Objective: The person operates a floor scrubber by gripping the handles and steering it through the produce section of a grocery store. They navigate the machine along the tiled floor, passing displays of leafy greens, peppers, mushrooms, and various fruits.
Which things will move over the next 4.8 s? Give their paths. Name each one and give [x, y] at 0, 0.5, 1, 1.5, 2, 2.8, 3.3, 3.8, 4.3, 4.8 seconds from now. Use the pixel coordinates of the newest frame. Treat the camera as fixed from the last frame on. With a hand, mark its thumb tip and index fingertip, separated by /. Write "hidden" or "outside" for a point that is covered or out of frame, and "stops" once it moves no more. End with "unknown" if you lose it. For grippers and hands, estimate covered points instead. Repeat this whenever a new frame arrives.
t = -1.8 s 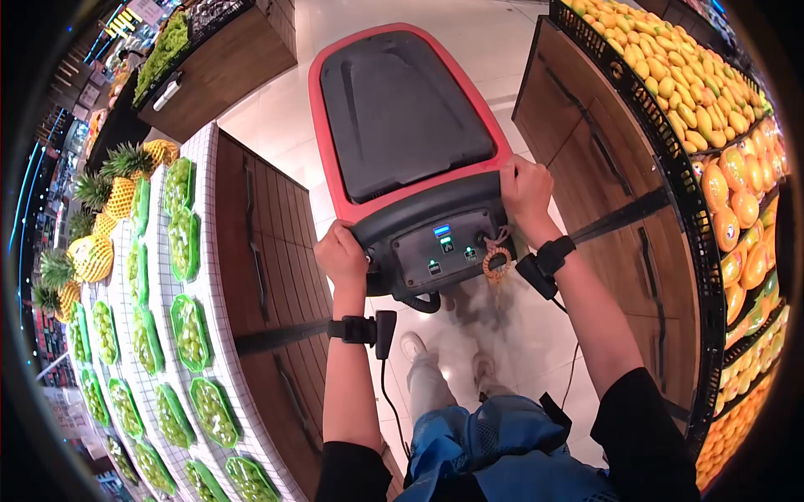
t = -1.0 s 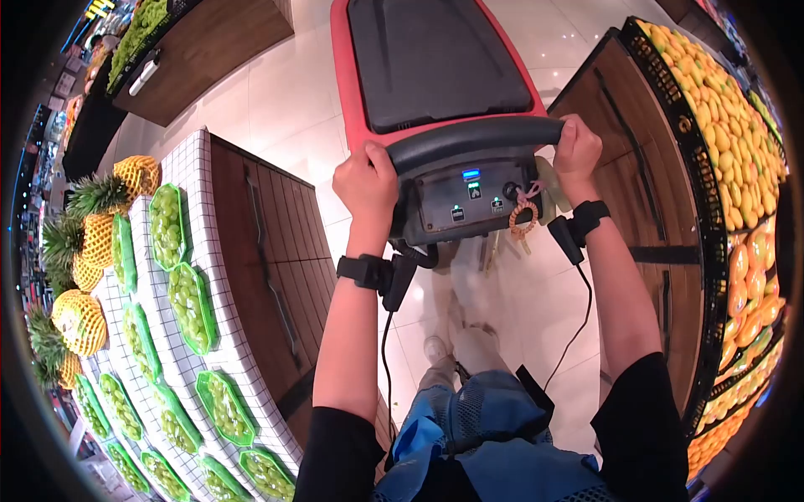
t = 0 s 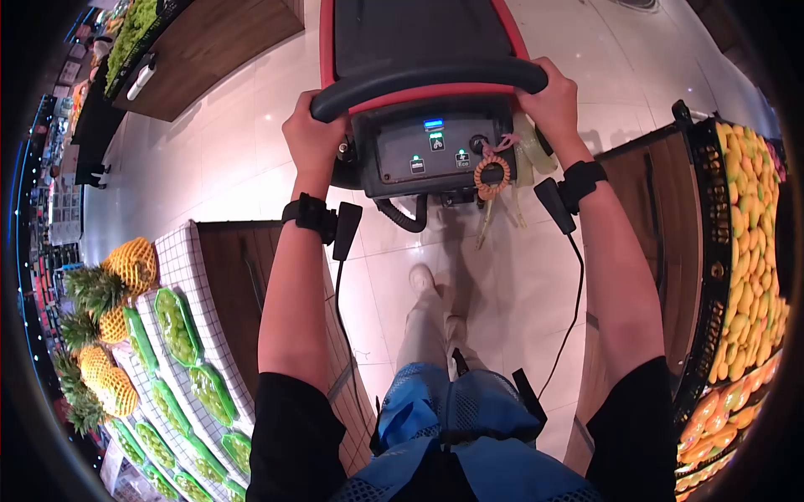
red and gray floor scrubber: [425, 56] outside outside outside outside outside outside outside stops
left hand: [344, 106]/[328, 93] outside outside outside outside outside outside outside stops
right hand: [514, 83]/[526, 65] outside outside outside outside outside outside outside stops

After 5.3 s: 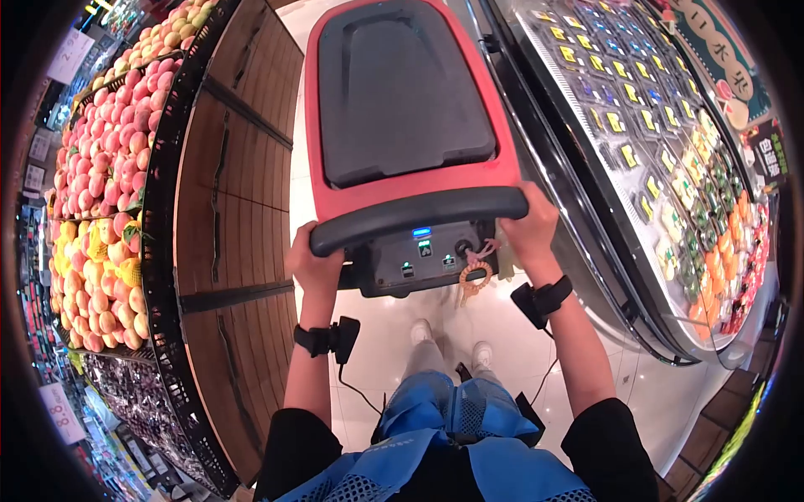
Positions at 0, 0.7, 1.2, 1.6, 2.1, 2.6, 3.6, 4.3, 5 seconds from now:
red and gray floor scrubber: [408, 132] [372, 43] outside outside outside outside outside outside outside
left hand: [332, 238]/[318, 223] [323, 78]/[309, 68] [331, 20]/[316, 14] outside outside outside outside outside outside
right hand: [505, 209]/[515, 186] [450, 51]/[459, 40] outside outside outside outside outside outside outside

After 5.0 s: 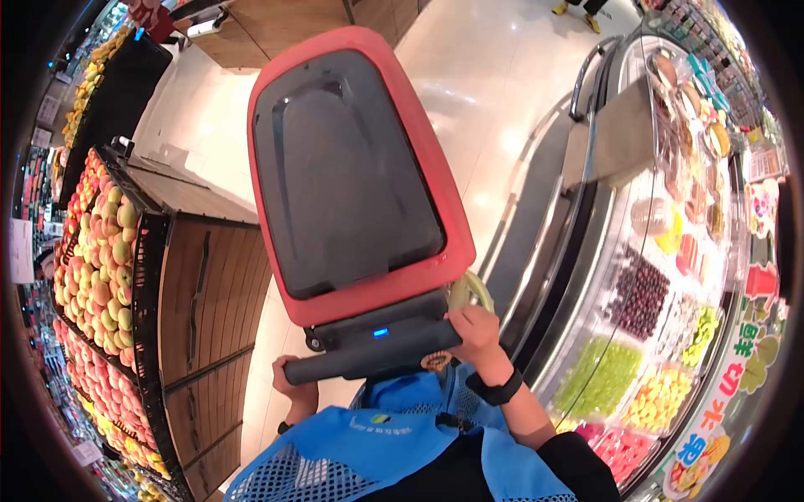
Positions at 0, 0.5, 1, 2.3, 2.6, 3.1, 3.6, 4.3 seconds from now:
red and gray floor scrubber: [354, 195] [366, 134] [377, 94] [350, 111] [357, 133] [356, 131] [359, 118] [364, 89]
left hand: [307, 357]/[292, 356] [331, 323]/[320, 319] [348, 278]/[338, 277] [306, 270]/[339, 262] [322, 267]/[351, 271] [348, 292]/[356, 289] [325, 289]/[350, 290] [327, 261]/[358, 274]
right hand: [443, 336]/[450, 315] [472, 267]/[471, 236] [492, 183]/[486, 163] [484, 177]/[483, 159] [486, 182]/[483, 163] [496, 198]/[492, 181] [495, 210]/[489, 180] [496, 170]/[481, 141]

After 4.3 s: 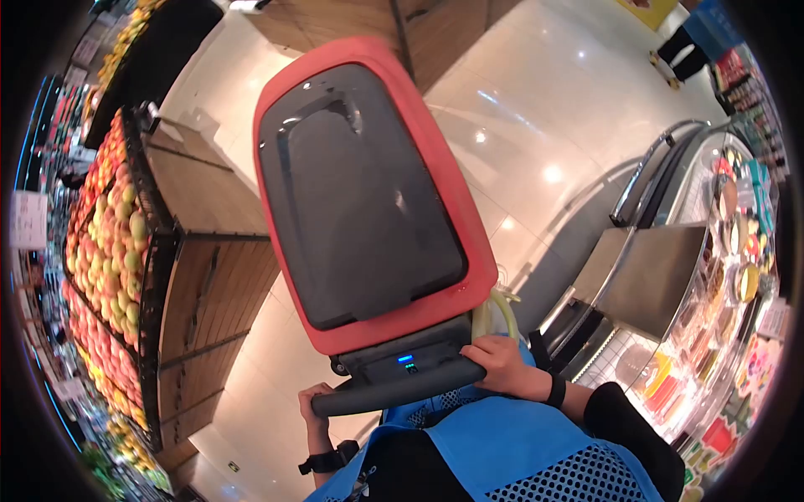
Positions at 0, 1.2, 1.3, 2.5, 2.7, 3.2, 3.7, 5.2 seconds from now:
red and gray floor scrubber: [371, 216] [380, 98] [374, 88] [301, 17] [291, 11] [276, 3] [268, 9] [271, 9]
left hand: [306, 391]/[331, 399] [317, 278]/[346, 282] [314, 265]/[340, 267] [236, 117]/[247, 111] [231, 99]/[242, 97] [235, 76]/[251, 75] [239, 87]/[256, 83] [237, 87]/[253, 82]
right hand: [469, 374]/[464, 353] [496, 178]/[483, 153] [489, 156]/[474, 131] [348, 17]/[339, 8] [334, 8]/outside outside stops

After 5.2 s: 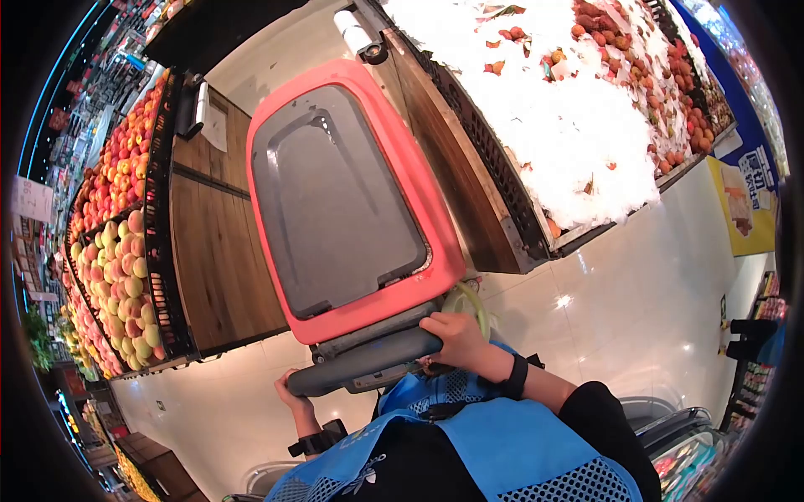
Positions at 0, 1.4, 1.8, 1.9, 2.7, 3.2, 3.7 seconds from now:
red and gray floor scrubber: [352, 220] [324, 262] [328, 307] [325, 320] [361, 384] [383, 423] [395, 434]
left hand: [276, 376]/[296, 373] [264, 319]/[283, 318] [266, 344]/[291, 341] [268, 355]/[293, 353] [304, 421]/[324, 416] [327, 454]/[346, 446] [328, 454]/[345, 449]
right hand: [421, 357]/[425, 329] [400, 292]/[398, 276] [408, 308]/[407, 290] [407, 324]/[408, 306] [451, 405]/[453, 395] [469, 441]/[474, 435] [470, 469]/[473, 464]

